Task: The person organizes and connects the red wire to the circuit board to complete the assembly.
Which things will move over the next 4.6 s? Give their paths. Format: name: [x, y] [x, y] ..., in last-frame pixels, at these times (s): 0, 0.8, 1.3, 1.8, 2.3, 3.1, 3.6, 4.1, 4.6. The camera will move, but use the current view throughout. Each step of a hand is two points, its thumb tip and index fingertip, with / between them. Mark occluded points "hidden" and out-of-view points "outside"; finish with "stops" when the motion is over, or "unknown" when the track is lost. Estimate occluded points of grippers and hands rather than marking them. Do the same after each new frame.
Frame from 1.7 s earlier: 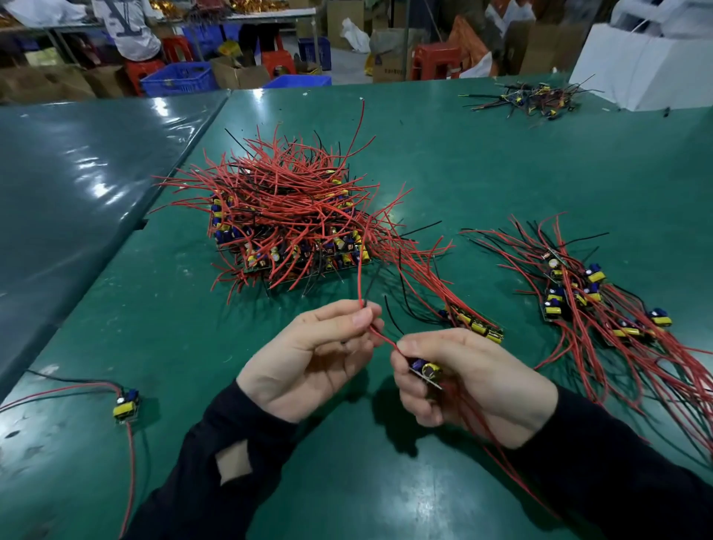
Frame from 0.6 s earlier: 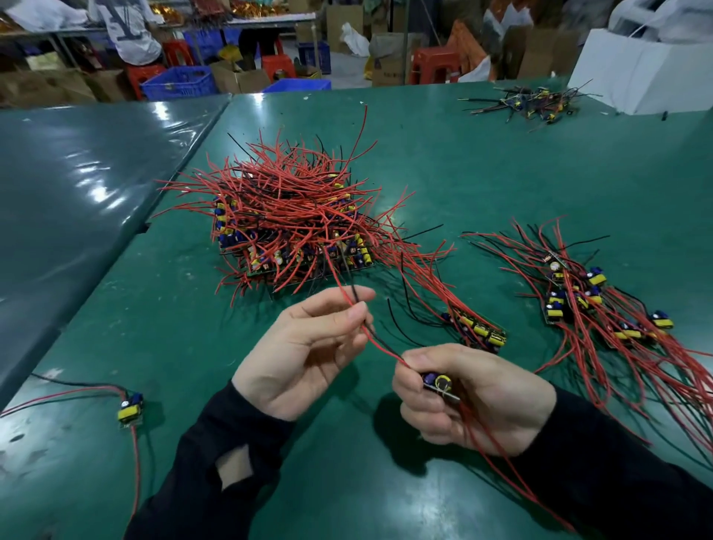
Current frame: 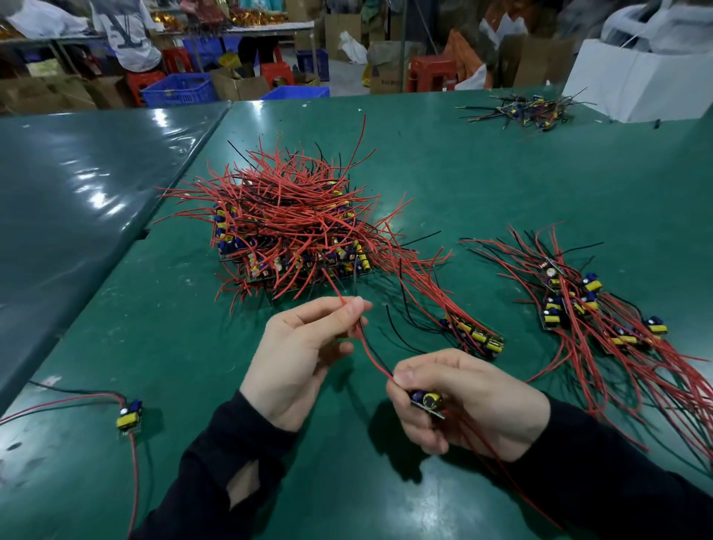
small circuit board with red and black wires: [427, 402] [419, 410] [457, 395] [439, 413] [437, 419] [430, 373] [422, 372] [428, 383] [434, 369]
left hand: [362, 309]/[373, 311] [354, 308]/[355, 310] [335, 283]/[341, 274] [337, 282]/[346, 269] [319, 277]/[328, 280] [405, 341]/[421, 338] [390, 317]/[404, 319] [390, 329]/[396, 327] [413, 342]/[423, 325]
right hand: [388, 376]/[407, 406] [387, 377]/[395, 407] [408, 361]/[439, 396] [387, 374]/[415, 411] [383, 379]/[415, 418] [404, 342]/[404, 371] [395, 338]/[390, 365] [394, 360]/[399, 372] [406, 335]/[406, 366]

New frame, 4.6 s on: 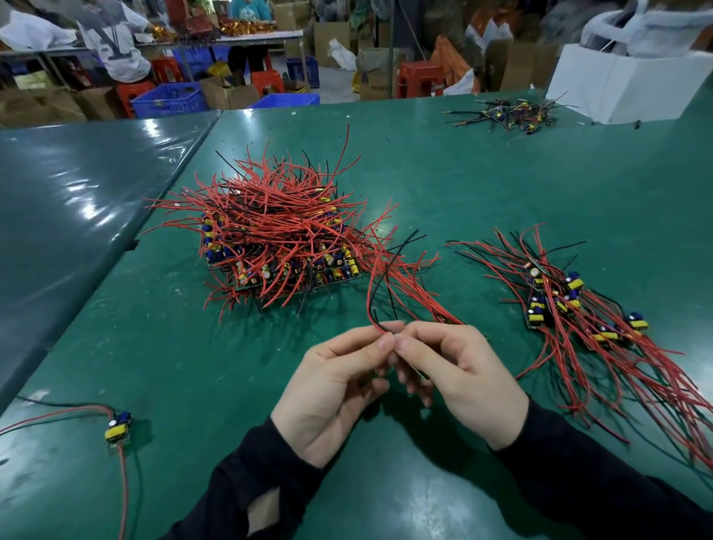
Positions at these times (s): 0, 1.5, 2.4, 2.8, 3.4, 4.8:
small circuit board with red and black wires: [419, 372] [456, 337] [440, 341] [444, 352] [442, 357] [438, 360]
left hand: [398, 346]/[408, 329] [288, 271]/[306, 283] [375, 324]/[394, 309] [380, 314]/[384, 331] [356, 311]/[371, 324] [252, 262]/[302, 240]
right hand: [392, 340]/[392, 369] [413, 313]/[410, 316] [402, 327]/[397, 335] [397, 332]/[391, 331] [397, 333]/[394, 333] [385, 355]/[377, 374]

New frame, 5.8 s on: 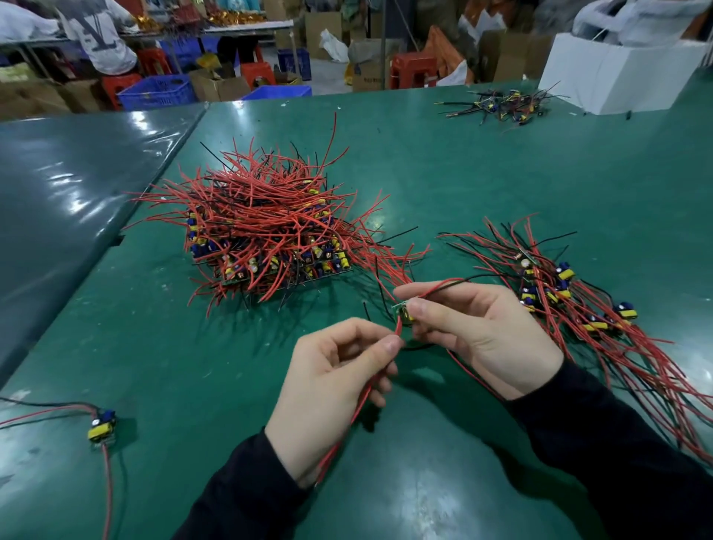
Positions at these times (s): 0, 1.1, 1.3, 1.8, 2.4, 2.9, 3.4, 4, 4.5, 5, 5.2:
small circuit board with red and black wires: [407, 312] [414, 313] [412, 316] [416, 307] [456, 273] [476, 259] [406, 318] [372, 359] [367, 387] [392, 387] [514, 259]
left hand: [402, 349]/[407, 355] [393, 379]/[402, 381] [398, 381]/[397, 381] [380, 362]/[383, 373] [378, 353]/[384, 365] [394, 352]/[371, 392] [361, 297]/[384, 318] [356, 325]/[368, 317] [327, 308]/[337, 304] [344, 315]/[348, 308] [333, 297]/[355, 303]
right hand: [415, 313]/[394, 302] [399, 337]/[391, 335] [392, 340]/[392, 338] [393, 323]/[395, 328] [432, 285]/[428, 282] [451, 265]/[447, 262] [396, 345]/[391, 357] [376, 393]/[363, 415] [375, 415]/[356, 449] [408, 421]/[397, 448] [531, 295]/[510, 312]

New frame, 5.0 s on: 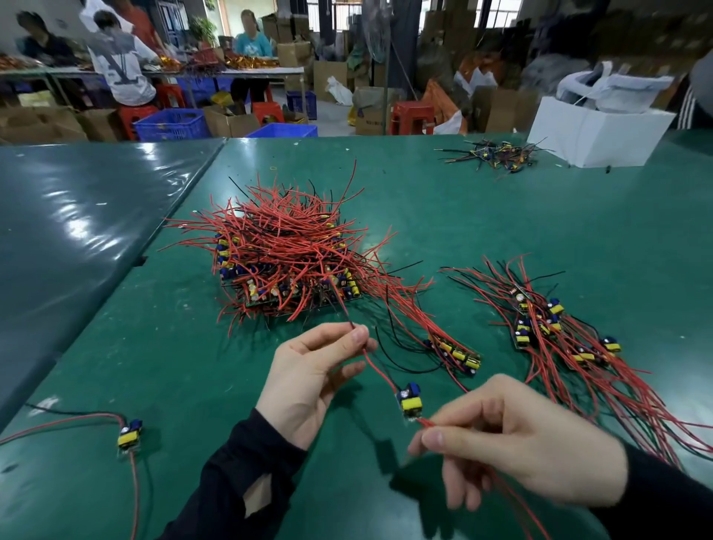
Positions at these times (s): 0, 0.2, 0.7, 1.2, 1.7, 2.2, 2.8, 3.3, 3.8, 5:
small circuit board with red and black wires: [410, 401] [513, 293] [526, 294] [536, 295] stops
strip of joined circuit boards with wires: [459, 356] [459, 356] [459, 356] [438, 342] [401, 348] [405, 352] [400, 359] [450, 335] stops
small circuit board with red and black wires: [436, 344] [436, 344] [436, 344] [408, 329] [380, 352] [387, 353] [379, 355] [363, 343] [352, 377] [336, 330]
left hand: [365, 337]/[367, 331] [354, 321]/[371, 327] [349, 324]/[362, 338] [355, 325]/[367, 332] [378, 343]/[381, 344] [382, 346]/[394, 344] [378, 335]/[396, 368] [365, 332]/[366, 356] [369, 357]/[368, 392] [338, 306]/[347, 297]
right hand: [425, 431]/[413, 458] [528, 324]/[510, 340] [469, 309]/[475, 299] [411, 348]/[418, 345] [380, 368]/[384, 355] [393, 359]/[386, 354] [400, 365]/[392, 367] [432, 332]/[440, 321] [360, 394]/[360, 359] [439, 294]/[427, 292]

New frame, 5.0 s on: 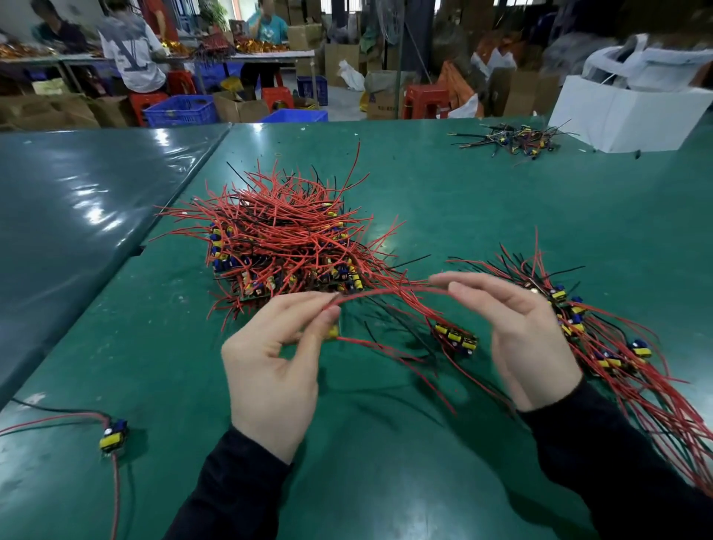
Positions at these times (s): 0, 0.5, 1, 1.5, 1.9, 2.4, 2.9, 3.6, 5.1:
small circuit board with red and black wires: [330, 331] [384, 370] [380, 376] [389, 380] [386, 368] [394, 386] [399, 404] [410, 403] [422, 394]
left hand: [333, 303]/[343, 294] [388, 340]/[386, 333] [376, 342]/[374, 340] [394, 359]/[395, 347] [377, 350]/[384, 344] [398, 379]/[392, 353] [385, 364]/[379, 345] [365, 342]/[361, 332] [341, 324]/[352, 316]
right hand: [446, 293]/[433, 290] [363, 374]/[381, 396] [368, 388]/[383, 410] [383, 359]/[380, 395] [365, 370]/[379, 396] [371, 367]/[384, 382] [377, 373]/[371, 402] [379, 377]/[391, 406] [377, 361]/[409, 412]

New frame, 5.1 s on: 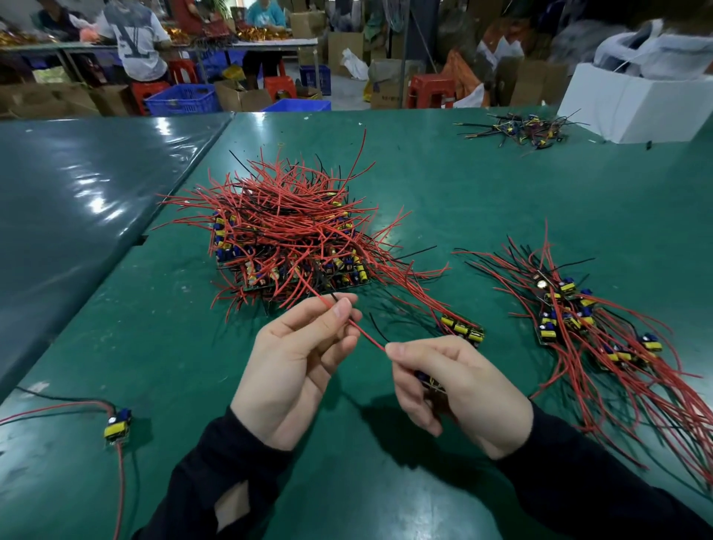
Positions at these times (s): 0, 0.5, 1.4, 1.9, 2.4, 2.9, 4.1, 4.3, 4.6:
small circuit board with red and black wires: [430, 384] [454, 396] [432, 388] [433, 383] [443, 369] [428, 374] [416, 397] [411, 405] [411, 406]
left hand: [348, 312]/[359, 305] [342, 307]/[333, 294] [310, 286]/[325, 297] [280, 276]/[309, 283] [401, 333]/[411, 309] [393, 333]/[392, 339] [326, 300]/[333, 304] [321, 303]/[326, 307] [302, 283]/[325, 295]
right hand: [384, 350]/[417, 402] [397, 365]/[450, 396] [374, 360]/[403, 417] [377, 358]/[385, 387] [391, 334]/[389, 365] [381, 346]/[391, 375] [365, 370]/[381, 402] [358, 379]/[378, 412] [359, 382]/[379, 406]

